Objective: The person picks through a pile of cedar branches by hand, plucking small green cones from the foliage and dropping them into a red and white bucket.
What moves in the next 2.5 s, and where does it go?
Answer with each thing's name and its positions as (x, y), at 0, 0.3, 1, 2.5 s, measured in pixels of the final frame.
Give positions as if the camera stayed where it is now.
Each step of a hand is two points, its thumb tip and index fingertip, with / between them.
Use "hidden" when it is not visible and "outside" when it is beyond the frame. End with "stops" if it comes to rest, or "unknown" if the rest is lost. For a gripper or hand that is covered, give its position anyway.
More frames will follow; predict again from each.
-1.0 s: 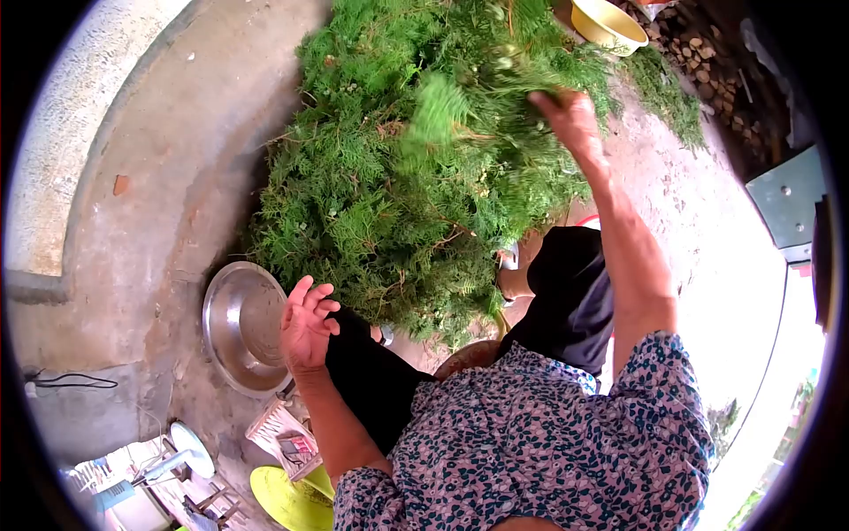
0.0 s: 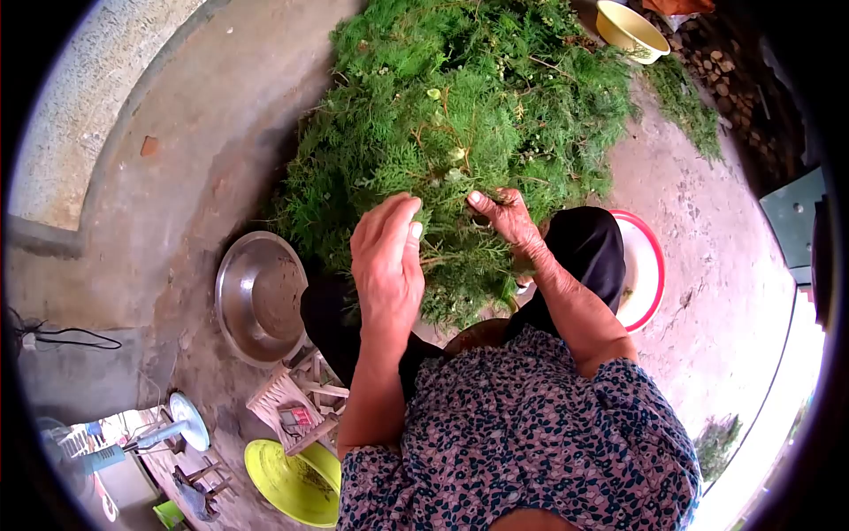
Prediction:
cedar branch with cones: (454, 186) (448, 204) (442, 246) (448, 271)
small green cone: (458, 155) (460, 182) (432, 230) (356, 276)
left hand: (419, 229)/(417, 210) (420, 250)/(424, 244) (439, 251)/(427, 237) (351, 251)/(359, 241)
right hand: (471, 191)/(476, 211) (473, 215)/(478, 235) (454, 257)/(461, 267) (465, 277)/(500, 281)

